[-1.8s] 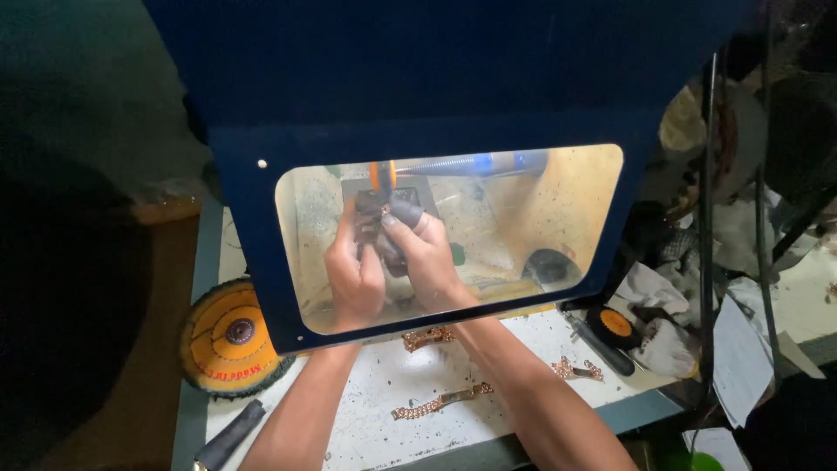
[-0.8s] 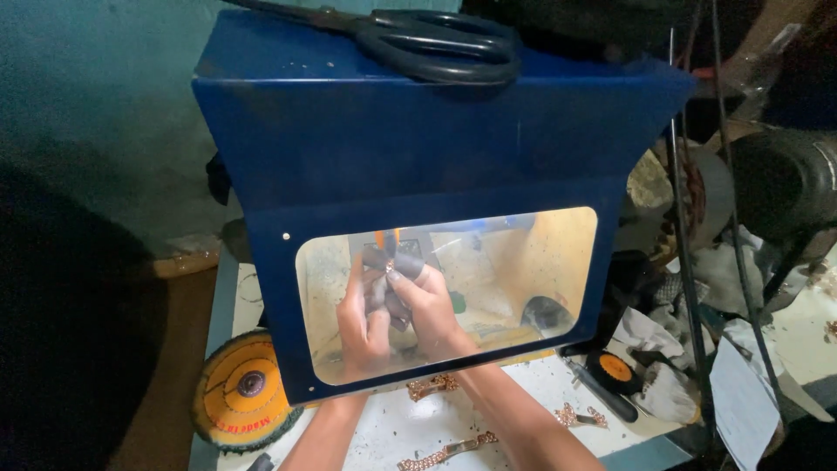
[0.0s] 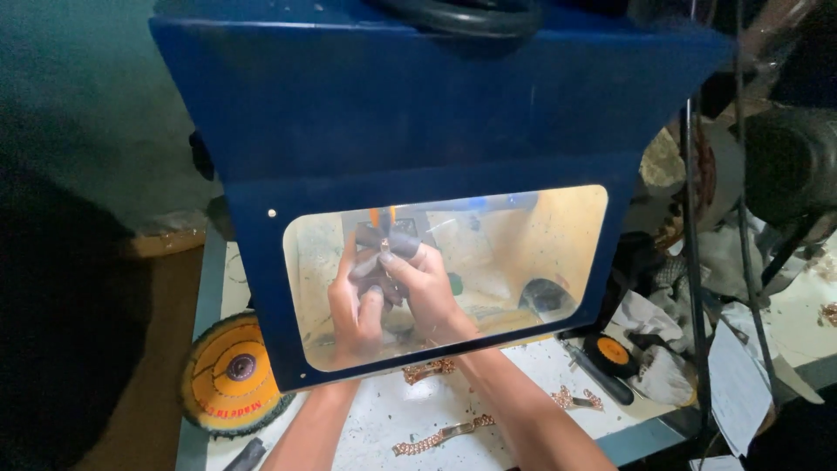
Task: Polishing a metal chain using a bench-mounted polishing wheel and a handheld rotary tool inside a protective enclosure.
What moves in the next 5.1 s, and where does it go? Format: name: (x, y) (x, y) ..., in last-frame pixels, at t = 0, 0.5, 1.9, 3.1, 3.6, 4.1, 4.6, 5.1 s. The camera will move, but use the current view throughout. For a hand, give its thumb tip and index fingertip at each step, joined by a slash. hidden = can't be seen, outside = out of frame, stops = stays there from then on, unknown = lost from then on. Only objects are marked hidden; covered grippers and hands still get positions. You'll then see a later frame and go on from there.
rose-gold chain bracelet: (385, 247) (381, 247) (386, 241) (385, 248) (388, 257) (385, 250) (379, 269) (402, 264)
left hand: (378, 289)/(360, 224) (379, 279)/(370, 228) (377, 272)/(359, 219) (380, 272)/(360, 221) (376, 273)/(360, 222) (372, 267)/(356, 220) (353, 243)/(360, 231) (376, 246)/(375, 244)
right hand: (375, 251)/(365, 256) (379, 251)/(366, 262) (381, 242)/(375, 252) (379, 252)/(370, 264) (382, 265)/(363, 262) (380, 256)/(365, 255) (381, 287)/(371, 293) (401, 278)/(389, 283)

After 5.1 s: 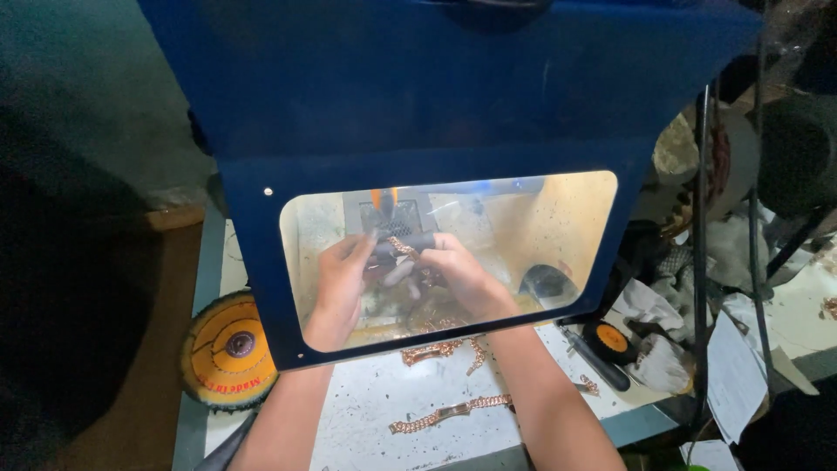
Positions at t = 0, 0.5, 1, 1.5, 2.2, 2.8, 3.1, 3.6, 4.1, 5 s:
rose-gold chain bracelet: (405, 250) (398, 252) (404, 263) (383, 239) (384, 227) stops
left hand: (379, 231)/(378, 229) (390, 236)/(378, 227) (383, 239)/(365, 220) (376, 232)/(356, 213) (385, 228)/(373, 208) (382, 227)/(373, 208) (380, 228)/(370, 210) stops
right hand: (404, 265)/(391, 270) (397, 256)/(393, 265) (388, 271)/(378, 258) (374, 238)/(380, 265) (383, 220)/(387, 243) (384, 227)/(372, 230) (378, 236)/(370, 225) (382, 242)/(375, 233) (382, 230)/(375, 232) (377, 230)/(380, 251)

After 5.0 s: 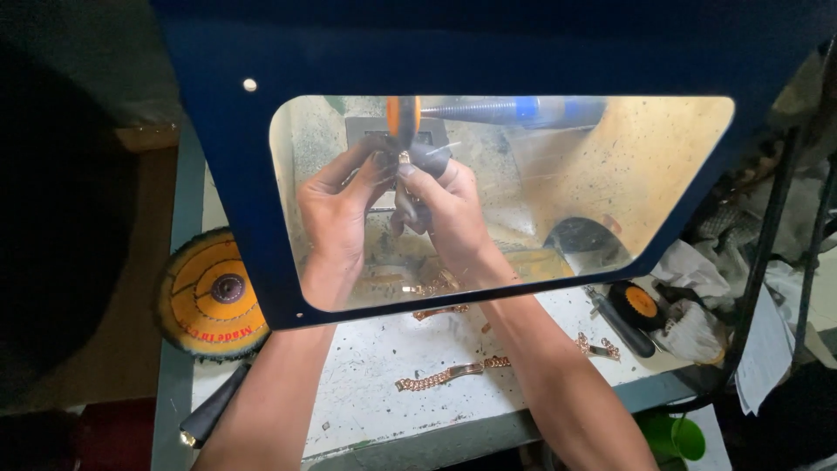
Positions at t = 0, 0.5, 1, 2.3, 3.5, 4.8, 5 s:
rose-gold chain bracelet: (404, 164) (408, 167) (414, 172) (429, 200) (403, 197) (414, 188) (407, 187)
left hand: (392, 152)/(379, 133) (394, 154)/(381, 136) (393, 162)/(383, 144) (394, 173)/(402, 183) (384, 154)/(372, 149) (399, 174)/(388, 165) (391, 171)/(380, 154)
right hand: (396, 164)/(398, 192) (400, 170)/(402, 198) (410, 183)/(409, 199) (423, 205)/(398, 197) (408, 218)/(393, 216) (420, 200)/(408, 193) (414, 228)/(395, 203)

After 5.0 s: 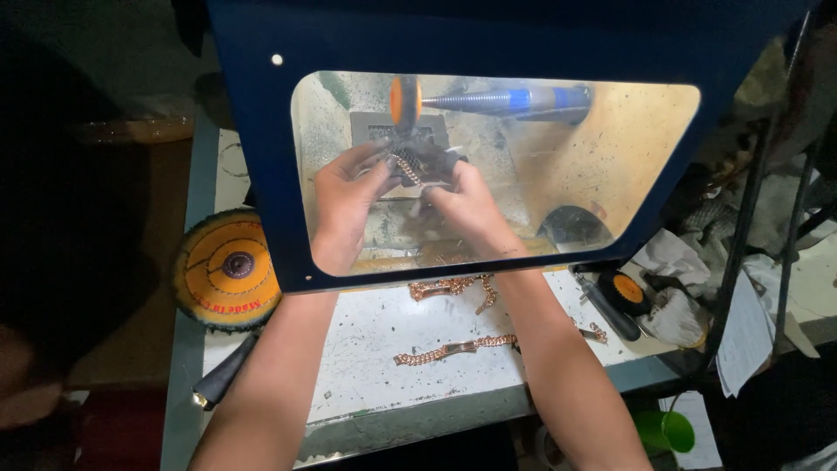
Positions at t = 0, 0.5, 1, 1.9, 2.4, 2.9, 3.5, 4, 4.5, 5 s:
rose-gold chain bracelet: (409, 173) (393, 169) (382, 162) (392, 163) (402, 159) (406, 146) stops
green polishing compound bar: hidden (431, 197) (405, 169) (431, 197) hidden hidden hidden hidden hidden hidden
left hand: (395, 158)/(385, 143) (386, 156)/(381, 146) (373, 148)/(366, 138) (383, 152)/(375, 140) (397, 154)/(389, 133) (395, 139)/(391, 120) (392, 135)/(389, 117) (396, 139)/(393, 125) (399, 135)/(391, 118) (397, 135)/(390, 118)
right hand: (416, 210)/(398, 187) (436, 209)/(444, 200) (406, 147)/(438, 107) (444, 210)/(450, 197) (388, 166)/(391, 188) (400, 139)/(412, 178) (403, 142)/(391, 169) (404, 151)/(392, 165) (404, 146)/(391, 156) (410, 150)/(398, 147)

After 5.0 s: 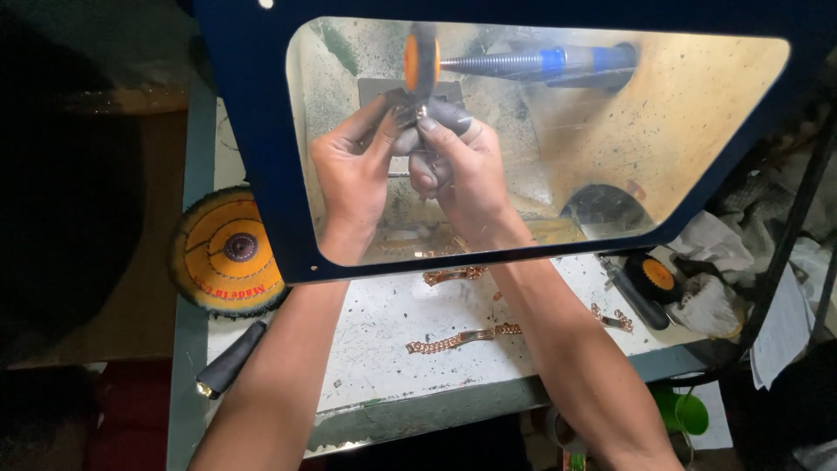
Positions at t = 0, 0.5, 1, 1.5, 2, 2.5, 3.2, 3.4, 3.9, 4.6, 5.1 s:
rose-gold chain bracelet: (422, 116) (421, 123) (416, 138) (413, 147) (421, 128) (420, 119) (420, 128) (420, 118) (420, 116) (427, 133) (421, 140)
left hand: (409, 104)/(401, 84) (381, 104)/(398, 105) (408, 106)/(402, 93) (399, 102)/(397, 94) (415, 127)/(406, 101) (410, 134)/(398, 105) (413, 130)/(410, 131) (410, 129)/(395, 118) (421, 132)/(401, 112) (407, 135)/(391, 115) (390, 129)/(383, 103)
right hand: (424, 121)/(409, 118) (415, 130)/(402, 136) (414, 164)/(395, 150) (410, 169)/(392, 148) (414, 134)/(402, 128) (417, 128)/(401, 119) (416, 137)/(398, 122) (415, 123)/(398, 113) (417, 120)/(397, 108) (430, 147)/(413, 122) (424, 160)/(414, 137)

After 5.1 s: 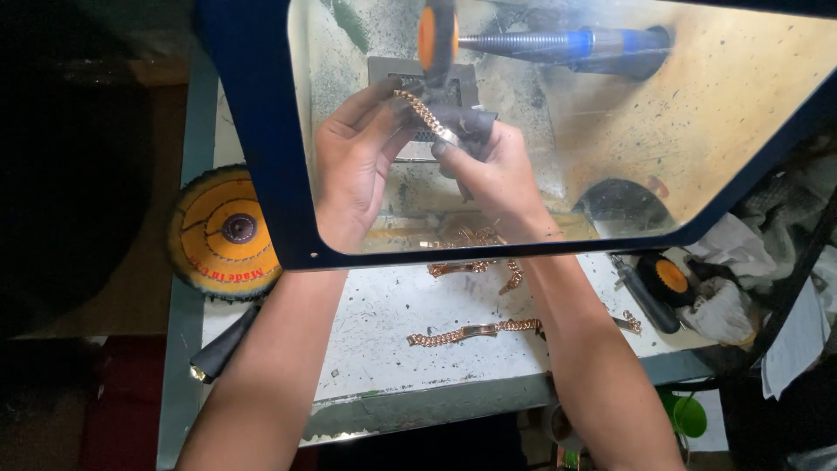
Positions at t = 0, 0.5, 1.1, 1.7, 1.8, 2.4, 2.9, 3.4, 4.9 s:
rose-gold chain bracelet: (434, 124) (444, 120) (447, 96) (438, 93) (437, 89) (427, 113) (457, 108) (460, 128) (403, 137)
left hand: (403, 110)/(396, 82) (409, 94)/(406, 79) (404, 74)/(402, 56) (391, 73)/(378, 56) (390, 74)/(377, 56) (394, 93)/(379, 80) (411, 118)/(407, 102) (448, 144)/(436, 135) (419, 140)/(407, 121)
right hand: (437, 145)/(427, 120) (452, 136)/(423, 107) (452, 107)/(423, 91) (436, 101)/(410, 82) (435, 102)/(410, 83) (432, 128)/(420, 137) (452, 112)/(456, 99) (461, 109)/(474, 95) (667, 177)/(711, 184)

